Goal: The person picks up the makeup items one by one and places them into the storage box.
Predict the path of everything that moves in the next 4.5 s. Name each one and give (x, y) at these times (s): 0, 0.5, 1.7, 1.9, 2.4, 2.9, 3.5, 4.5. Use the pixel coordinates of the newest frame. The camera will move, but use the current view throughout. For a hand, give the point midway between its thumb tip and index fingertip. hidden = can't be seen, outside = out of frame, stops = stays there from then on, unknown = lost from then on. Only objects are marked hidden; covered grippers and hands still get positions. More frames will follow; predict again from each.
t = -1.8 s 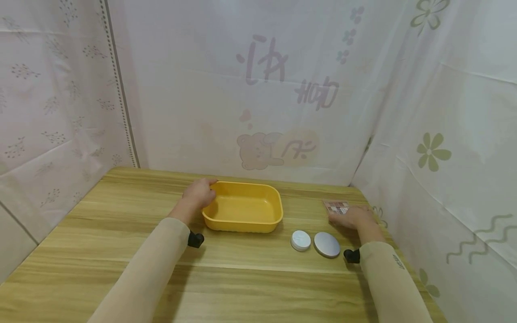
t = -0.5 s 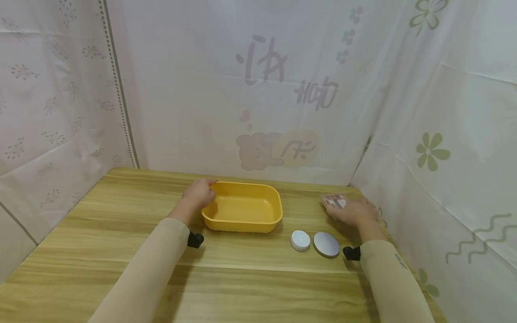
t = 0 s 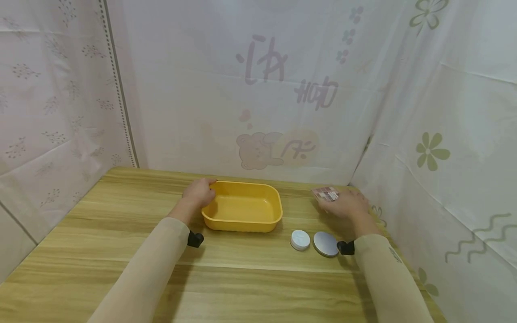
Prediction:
square eyeshadow palette: (326, 195) (318, 190) (292, 179) (286, 178) (274, 179) (260, 185) (250, 192) (241, 204)
right hand: (339, 199) (331, 197) (308, 186) (302, 185) (290, 185) (277, 188) (266, 194) (258, 209)

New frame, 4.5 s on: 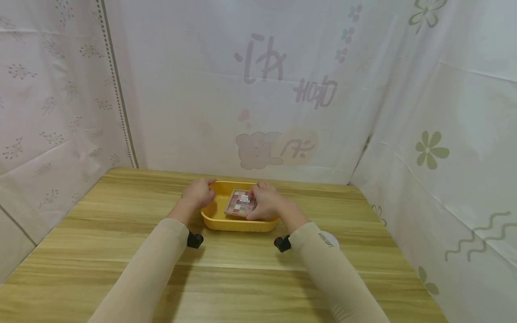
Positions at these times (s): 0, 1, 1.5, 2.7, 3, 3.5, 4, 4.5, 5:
right hand: (258, 209) (255, 211) (256, 208) (277, 197) (288, 199) (295, 206) (302, 215) (308, 224) (320, 234)

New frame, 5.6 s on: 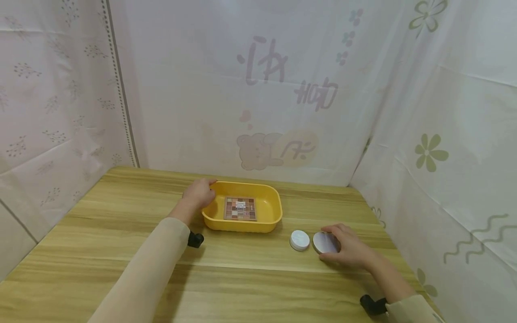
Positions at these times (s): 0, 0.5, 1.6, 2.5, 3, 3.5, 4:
round silver compact: (326, 243) (325, 243) (324, 236) (308, 221) (297, 212) (285, 205) (269, 203)
right hand: (329, 243) (329, 244) (328, 236) (313, 220) (304, 212) (290, 206) (274, 202)

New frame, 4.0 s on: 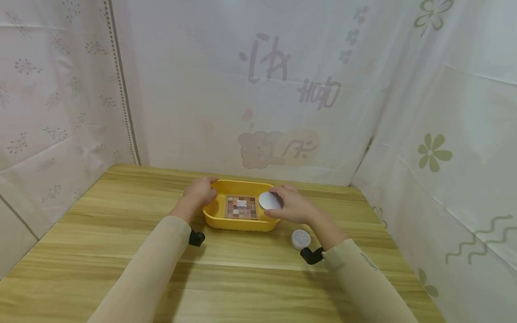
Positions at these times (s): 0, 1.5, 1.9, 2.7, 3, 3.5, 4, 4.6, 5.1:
round silver compact: (271, 202) (251, 198) (249, 201) (239, 204) stops
right hand: (276, 201) (256, 199) (255, 202) (246, 204) (243, 204) (245, 202) (248, 202) (249, 202) (252, 202)

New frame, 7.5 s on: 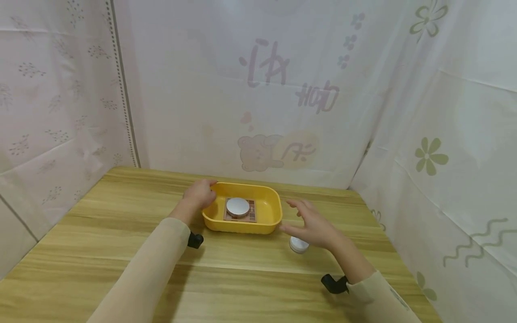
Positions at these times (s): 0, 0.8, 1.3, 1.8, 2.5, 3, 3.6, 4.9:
small round white jar: (299, 244) (299, 244) (299, 242) (300, 241) (300, 241) (298, 239) (297, 230) (285, 208)
right hand: (292, 214) (302, 230) (303, 238) (304, 243) (303, 243) (302, 240) (301, 231) (289, 209)

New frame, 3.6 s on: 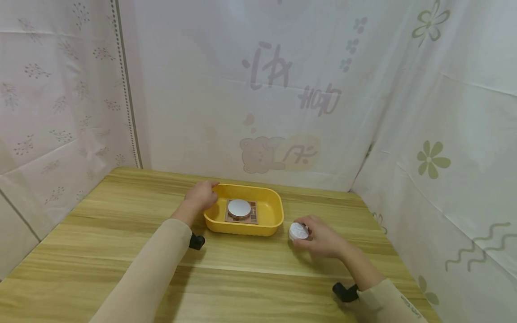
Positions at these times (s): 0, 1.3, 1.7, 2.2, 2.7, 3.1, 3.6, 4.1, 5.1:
small round white jar: (298, 232) (287, 210) (280, 207) (270, 205) (267, 205) (265, 206) (263, 208) stops
right hand: (302, 234) (290, 211) (284, 209) (275, 207) (272, 206) stops

